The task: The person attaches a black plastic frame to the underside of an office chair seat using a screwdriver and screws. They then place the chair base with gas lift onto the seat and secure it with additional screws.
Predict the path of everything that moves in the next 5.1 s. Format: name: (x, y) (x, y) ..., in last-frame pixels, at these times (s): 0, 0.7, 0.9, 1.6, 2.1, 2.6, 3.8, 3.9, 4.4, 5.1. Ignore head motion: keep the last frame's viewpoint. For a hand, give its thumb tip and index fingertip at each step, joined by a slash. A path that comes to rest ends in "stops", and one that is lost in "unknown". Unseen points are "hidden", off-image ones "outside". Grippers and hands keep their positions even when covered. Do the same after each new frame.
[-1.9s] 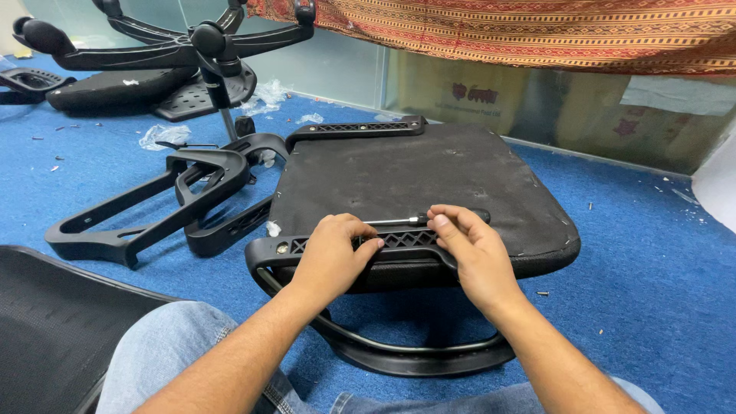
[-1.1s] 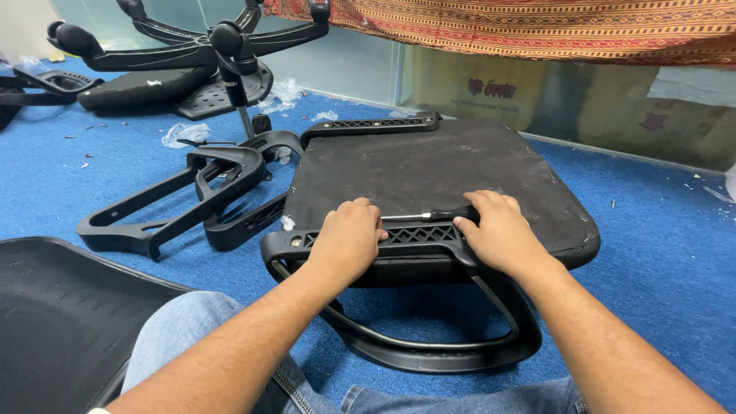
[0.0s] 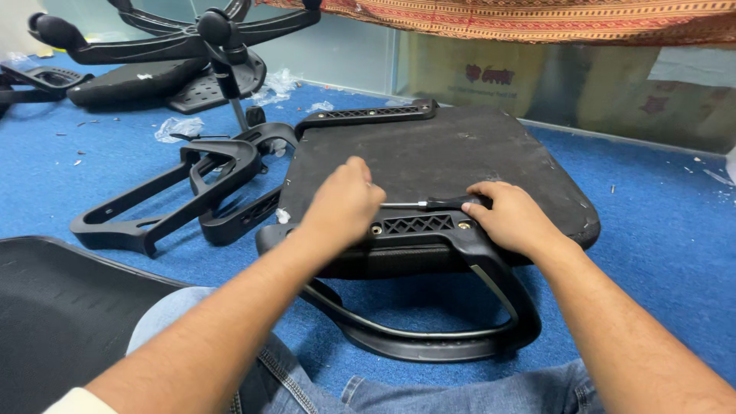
black chair seat with armrests: (432, 179) (432, 179) (432, 179) (432, 179) (432, 179) (432, 179) (427, 186) (427, 183) (424, 187) (418, 190)
black-handled screwdriver: (437, 204) (467, 171) (454, 170) (474, 243) (474, 253) (617, 315) (563, 328) stops
small metal screw: hidden (371, 209) (374, 214) (389, 216) (479, 267) (561, 313) (552, 342) stops
left hand: (375, 185)/(364, 177) (374, 200)/(374, 205) (377, 205)/(375, 210) (383, 198)/(384, 206) (448, 258)/(446, 280) (380, 247)/(390, 273) (313, 235)/(338, 236) (321, 232)/(340, 235) (325, 223)/(338, 228) (316, 221)/(329, 228)
right hand: (466, 207)/(470, 190) (526, 140)/(526, 144) (519, 141)/(517, 142) (459, 207)/(465, 197) (449, 276)/(448, 270) (560, 319)/(562, 312) (569, 271)/(567, 271) (554, 254)/(550, 252) (560, 224)/(524, 239) (510, 249)/(488, 268)

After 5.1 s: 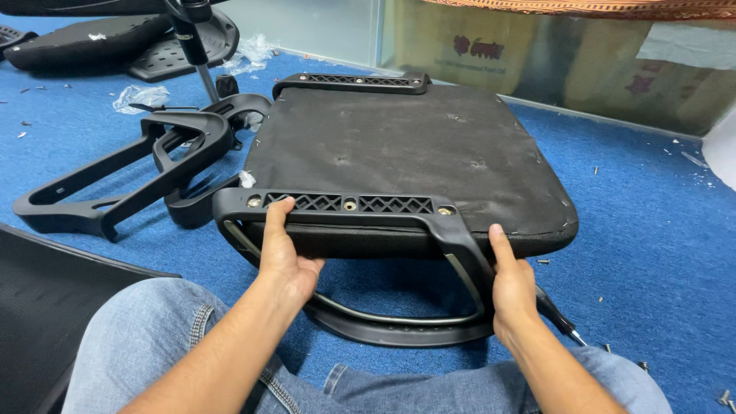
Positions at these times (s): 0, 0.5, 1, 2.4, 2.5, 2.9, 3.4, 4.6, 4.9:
black chair seat with armrests: (403, 167) (436, 157) (425, 152) (424, 174) (417, 167) (417, 166) (444, 167) (447, 177) (445, 178)
black-handled screwdriver: (563, 325) (563, 325) (563, 325) (563, 325) (563, 325) (563, 325) (563, 325) (559, 304) (569, 303)
left hand: (290, 199)/(305, 207) (369, 249)/(375, 292) (309, 151)/(329, 169) (427, 286)/(447, 285) (430, 289)/(439, 294) (274, 164)/(267, 188) (320, 188)/(322, 208) (329, 193)/(340, 203) (326, 188)/(339, 198)
right hand: (496, 230)/(472, 250) (559, 201)/(547, 215) (464, 206)/(455, 229) (477, 309)/(472, 197) (489, 291)/(475, 201) (507, 271)/(481, 196) (547, 266)/(536, 194) (561, 320)/(565, 296) (570, 321)/(567, 294)

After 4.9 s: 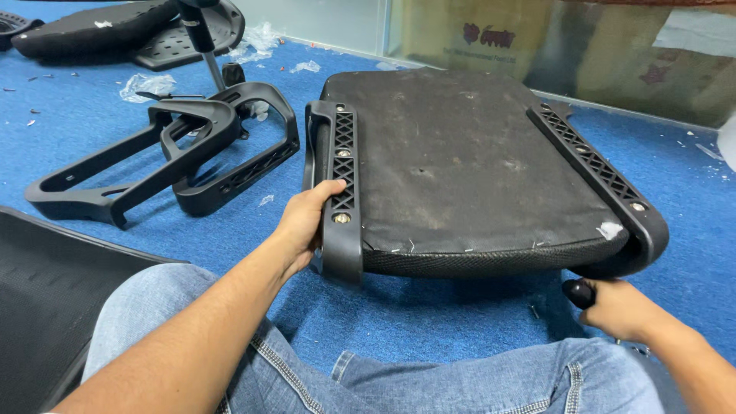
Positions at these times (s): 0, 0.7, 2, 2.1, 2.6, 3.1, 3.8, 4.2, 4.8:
black-handled screwdriver: (587, 297) (475, 167) (321, 111) (301, 105) (248, 123) (200, 81) (205, 128) (196, 130) (226, 134)
left hand: (342, 184)/(353, 194) (323, 229)/(332, 166) (333, 233)/(326, 171) (335, 220)/(337, 188) (339, 218)/(335, 211) (338, 209)/(337, 204) (340, 211)/(337, 206) (339, 207)/(338, 204) (339, 203)/(341, 203)
right hand: (585, 315)/(581, 287) (506, 119)/(527, 102) (390, 101)/(401, 44) (396, 103)/(385, 59) (380, 135)/(351, 93) (364, 130)/(352, 91) (368, 140)/(385, 104) (383, 147)/(349, 139) (387, 167)/(358, 109)

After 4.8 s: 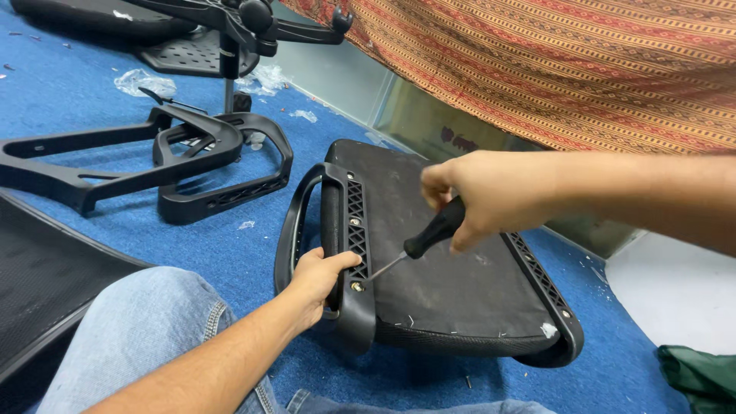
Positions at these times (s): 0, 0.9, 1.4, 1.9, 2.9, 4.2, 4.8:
black-handled screwdriver: (421, 243) (408, 234) (417, 241) (418, 240) (416, 248) (412, 243) (406, 238)
right hand: (439, 256)/(422, 202) (438, 236)/(429, 215) (437, 256)/(428, 204) (422, 217)/(465, 219) (449, 255)/(435, 236) (425, 230)/(446, 230) (426, 241)/(423, 218)

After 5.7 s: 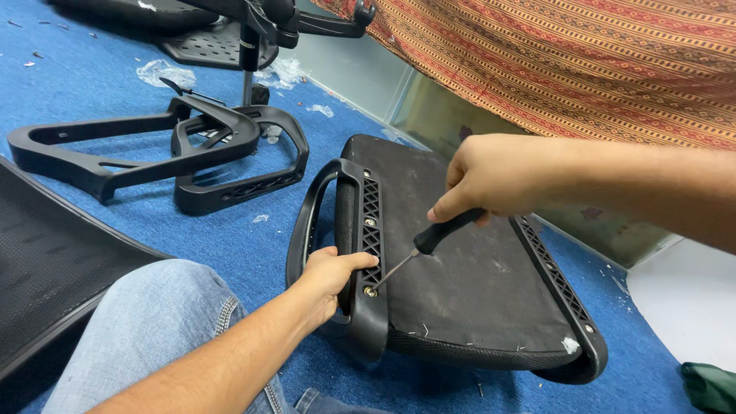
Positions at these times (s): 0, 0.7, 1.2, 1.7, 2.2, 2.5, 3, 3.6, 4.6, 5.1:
black-handled screwdriver: (429, 239) (433, 245) (428, 230) (432, 230) (425, 236) (430, 242) (430, 241) (431, 233) (459, 188) (441, 173)
left hand: (373, 258)/(367, 256) (374, 261)/(367, 257) (375, 258)/(371, 255) (376, 257)/(372, 255) (376, 260)/(367, 255) (375, 260)/(368, 255) (373, 261)/(367, 257) (374, 259)/(370, 256) (373, 225)/(380, 240) (363, 208)/(375, 224)
right hand: (431, 223)/(469, 223) (454, 239)/(480, 228) (456, 233)/(451, 200) (455, 238)/(450, 189) (437, 231)/(468, 214) (447, 238)/(459, 205) (449, 227)/(475, 211) (460, 233)/(443, 193) (476, 154)/(491, 163) (456, 146)/(471, 144)

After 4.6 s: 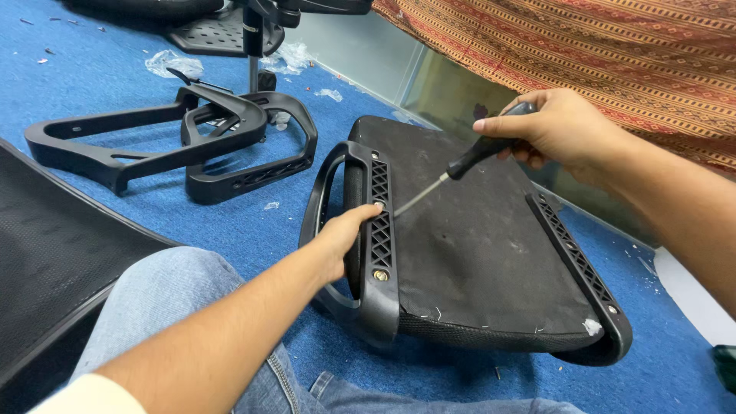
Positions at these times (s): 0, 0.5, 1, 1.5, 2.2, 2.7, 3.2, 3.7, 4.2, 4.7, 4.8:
black-handled screwdriver: (462, 166) (444, 151) (451, 159) (429, 149) (448, 175) (443, 161) (459, 190) (435, 166) (460, 188) (421, 228) (436, 217)
left hand: (376, 209)/(384, 225) (365, 192)/(378, 208) (365, 194)/(366, 191) (367, 196)/(374, 197) (365, 198)/(375, 196) (370, 200)/(374, 199) (369, 198)/(376, 196) (374, 203)/(376, 202) (373, 196)/(375, 197) (359, 202)/(368, 194) (363, 199)/(368, 190)
right hand: (480, 128)/(497, 138) (458, 121)/(475, 119) (467, 127)/(482, 128) (440, 128)/(455, 110) (470, 168)/(473, 160) (459, 144)/(461, 139) (481, 193)/(485, 180) (456, 163)/(452, 144) (484, 191)/(481, 179) (439, 246)/(438, 228) (464, 231)/(464, 215)

